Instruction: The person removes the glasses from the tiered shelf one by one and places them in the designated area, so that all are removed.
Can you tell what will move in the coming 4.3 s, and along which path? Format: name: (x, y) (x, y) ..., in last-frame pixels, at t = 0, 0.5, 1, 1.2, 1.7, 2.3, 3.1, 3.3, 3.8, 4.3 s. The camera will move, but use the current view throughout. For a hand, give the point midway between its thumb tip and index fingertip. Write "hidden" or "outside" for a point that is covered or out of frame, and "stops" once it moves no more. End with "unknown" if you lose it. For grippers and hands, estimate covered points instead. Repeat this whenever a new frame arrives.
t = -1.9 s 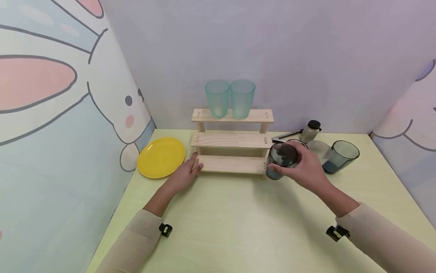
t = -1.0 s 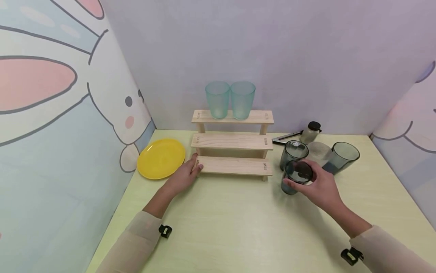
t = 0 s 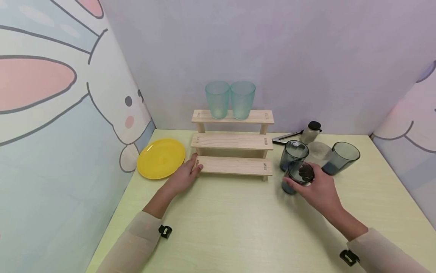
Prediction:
right hand: (298, 174) (297, 173) (297, 173) (297, 173) (303, 164) (303, 136) (263, 103) (260, 103) (261, 98) (248, 90)

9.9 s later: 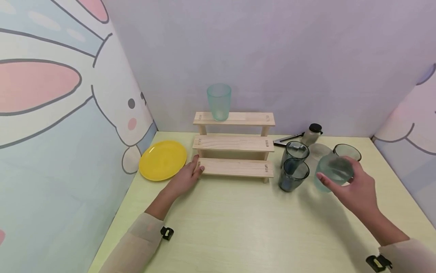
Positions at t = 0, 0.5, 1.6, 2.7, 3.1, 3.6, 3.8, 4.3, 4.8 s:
frosted teal glass: (332, 172) (323, 180) (317, 178) (314, 180) stops
right hand: (336, 169) (329, 175) (326, 175) (326, 151) (316, 138) (305, 123) (300, 120) (281, 113) (259, 106)

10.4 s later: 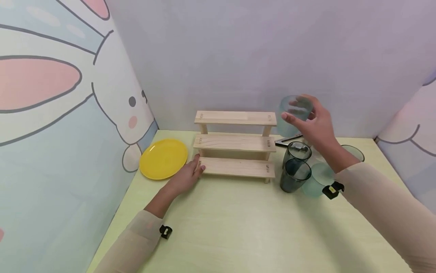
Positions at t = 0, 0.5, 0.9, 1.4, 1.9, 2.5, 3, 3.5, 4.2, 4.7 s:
frosted teal glass: (293, 116) (307, 123) (316, 130) (327, 138) (338, 146) (352, 154) (362, 161) (359, 173) (350, 182) (348, 183)
right hand: (292, 104) (307, 111) (317, 118) (332, 127) (344, 135) (358, 145) (368, 152) (361, 167) (354, 180) (354, 181)

